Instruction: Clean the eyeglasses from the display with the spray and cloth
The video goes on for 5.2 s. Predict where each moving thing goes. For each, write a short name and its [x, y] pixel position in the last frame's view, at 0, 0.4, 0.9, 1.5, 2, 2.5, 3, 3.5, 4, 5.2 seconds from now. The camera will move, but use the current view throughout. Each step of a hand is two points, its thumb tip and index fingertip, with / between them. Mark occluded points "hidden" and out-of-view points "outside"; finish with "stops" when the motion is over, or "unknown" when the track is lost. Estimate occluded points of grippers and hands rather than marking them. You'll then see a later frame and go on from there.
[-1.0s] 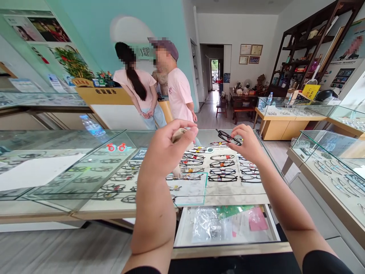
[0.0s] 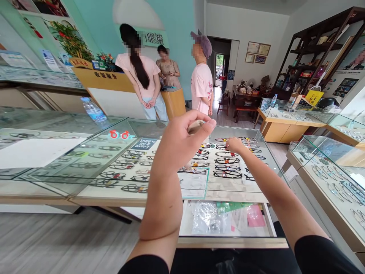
clear-framed eyeglasses: hidden hidden hidden [236, 123] [234, 126] [261, 137] [268, 135] [260, 141] [271, 139] [294, 126]
beige cleaning cloth: [195, 126] [198, 127] [200, 131] [218, 136] [221, 142] [223, 143] [225, 145] [215, 140] [236, 153] hidden
left hand: [215, 122]/[210, 127] [219, 123]/[213, 129] [221, 125]/[216, 131] [242, 132]/[229, 131] [241, 133]/[240, 132] [249, 144]/[253, 146] [241, 133]/[246, 133] [227, 114]/[221, 116] [253, 158]/[262, 145] [170, 121]/[166, 122]
right hand: [225, 149]/[226, 144] [224, 148]/[225, 143] [224, 142]/[224, 137] [250, 138]/[238, 126] [269, 144]/[259, 142] [276, 134]/[260, 140] [275, 132]/[269, 143] [268, 141]/[264, 148] [279, 134]/[270, 140] [301, 123]/[291, 131]

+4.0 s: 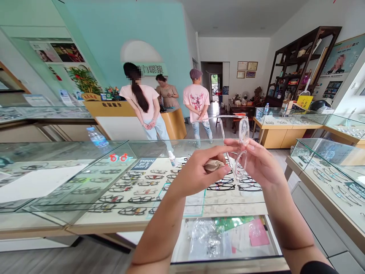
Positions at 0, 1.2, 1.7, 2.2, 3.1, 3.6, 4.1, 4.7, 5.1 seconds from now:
clear-framed eyeglasses: [242, 148] [259, 135] [259, 135] [263, 135] [232, 143] [221, 148] [220, 149] [228, 145] [231, 143]
beige cleaning cloth: [213, 165] hidden hidden [183, 151] [202, 172] hidden hidden hidden [167, 158]
small white spray bottle: [172, 158] [172, 158] [171, 157] [163, 133] [196, 151] [197, 148] [204, 151] [198, 145] [168, 136]
left hand: [230, 168]/[237, 155] [163, 140]/[160, 142] [178, 153]/[174, 153] [175, 127]/[170, 128] [188, 129]/[196, 159] [195, 129]/[200, 160] [207, 136]/[203, 162] [197, 133]/[199, 155] [174, 136]/[171, 138]
right hand: [244, 144]/[242, 150] [261, 132]/[259, 139] [262, 132]/[260, 140] [265, 134]/[264, 142] [230, 143]/[234, 149] [219, 149]/[223, 155] [219, 149]/[223, 156] [229, 142]/[231, 150] [232, 140]/[234, 149]

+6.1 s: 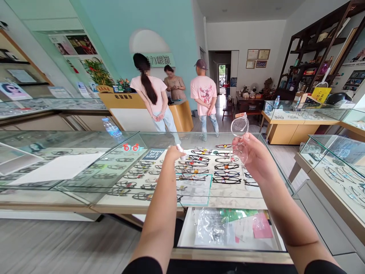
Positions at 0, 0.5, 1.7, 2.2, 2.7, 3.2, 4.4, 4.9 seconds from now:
clear-framed eyeglasses: [240, 137] [241, 138] [243, 139] [241, 138] [245, 136] [246, 135] [243, 143] [248, 140]
beige cleaning cloth: hidden hidden [227, 163] [230, 162] [235, 163] [239, 160] [231, 166] [240, 163]
left hand: [187, 150]/[183, 149] [169, 138]/[163, 129] [236, 139]/[225, 143] [243, 143]/[228, 144] [253, 155]/[235, 143] [261, 164]/[247, 158] [251, 152]/[238, 164] [251, 148]/[240, 164]
right hand: [241, 136]/[244, 144] [242, 135]/[245, 144] [245, 137]/[246, 145] [243, 138]/[244, 145] [250, 135]/[247, 143] [250, 135]/[248, 144] [250, 147]/[241, 153] [251, 139]/[252, 147]

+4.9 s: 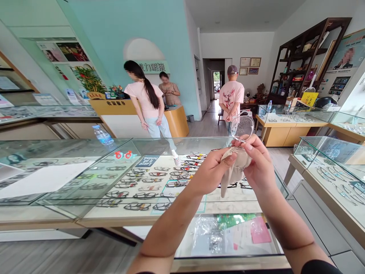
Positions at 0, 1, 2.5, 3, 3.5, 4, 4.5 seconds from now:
clear-framed eyeglasses: [241, 142] [241, 142] [240, 138] [225, 152] stops
beige cleaning cloth: [234, 165] [230, 164] [224, 162] [211, 158] [215, 153] stops
left hand: [243, 151]/[234, 166] [244, 149]/[237, 160] [223, 140]/[222, 158] [207, 133]/[211, 148] [223, 147]/[224, 143] [228, 150]/[222, 143] [229, 155]/[224, 146]
right hand: [243, 142]/[245, 149] [241, 145]/[239, 152] [245, 139]/[242, 147] [227, 155]/[229, 162] [230, 152]/[230, 159] stops

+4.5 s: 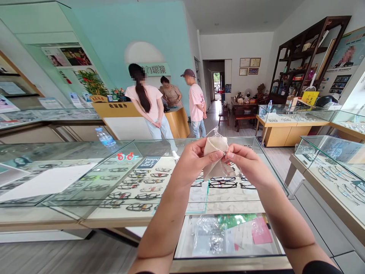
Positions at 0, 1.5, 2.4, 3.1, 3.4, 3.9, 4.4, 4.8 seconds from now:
clear-framed eyeglasses: [222, 154] [222, 160] [222, 157] [220, 158] [224, 158] [226, 156] [222, 158] [237, 147]
beige cleaning cloth: [215, 155] [213, 165] [214, 155] [213, 160] [215, 160] [219, 154] [214, 163] [204, 156]
left hand: [228, 155]/[222, 146] [211, 134]/[213, 153] [227, 152]/[218, 147] [218, 138]/[215, 151] [214, 138]/[216, 152] [231, 157]/[224, 145] [217, 135]/[213, 153] [204, 133]/[210, 140]
right hand: [227, 153]/[228, 160] [221, 160]/[227, 167] [223, 155]/[224, 164] [221, 159]/[225, 166] [226, 156]/[228, 164] [231, 155]/[232, 161] [223, 155]/[225, 164] [239, 144]/[238, 154]

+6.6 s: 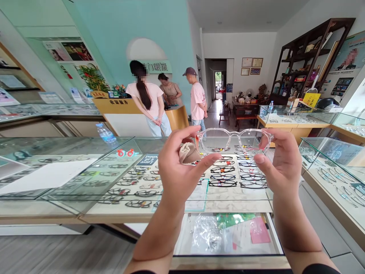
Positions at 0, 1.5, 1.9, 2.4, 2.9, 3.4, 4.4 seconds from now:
clear-framed eyeglasses: [234, 141] [232, 133] stops
beige cleaning cloth: [189, 153] [187, 150] [185, 146] [187, 145] stops
left hand: [222, 151]/[201, 130] [215, 143]/[199, 135] stops
right hand: [251, 154]/[261, 133] [251, 143]/[261, 131] [251, 146]/[263, 131] [250, 148]/[265, 133] [251, 150]/[267, 133] [252, 150]/[266, 133] [256, 150]/[267, 132]

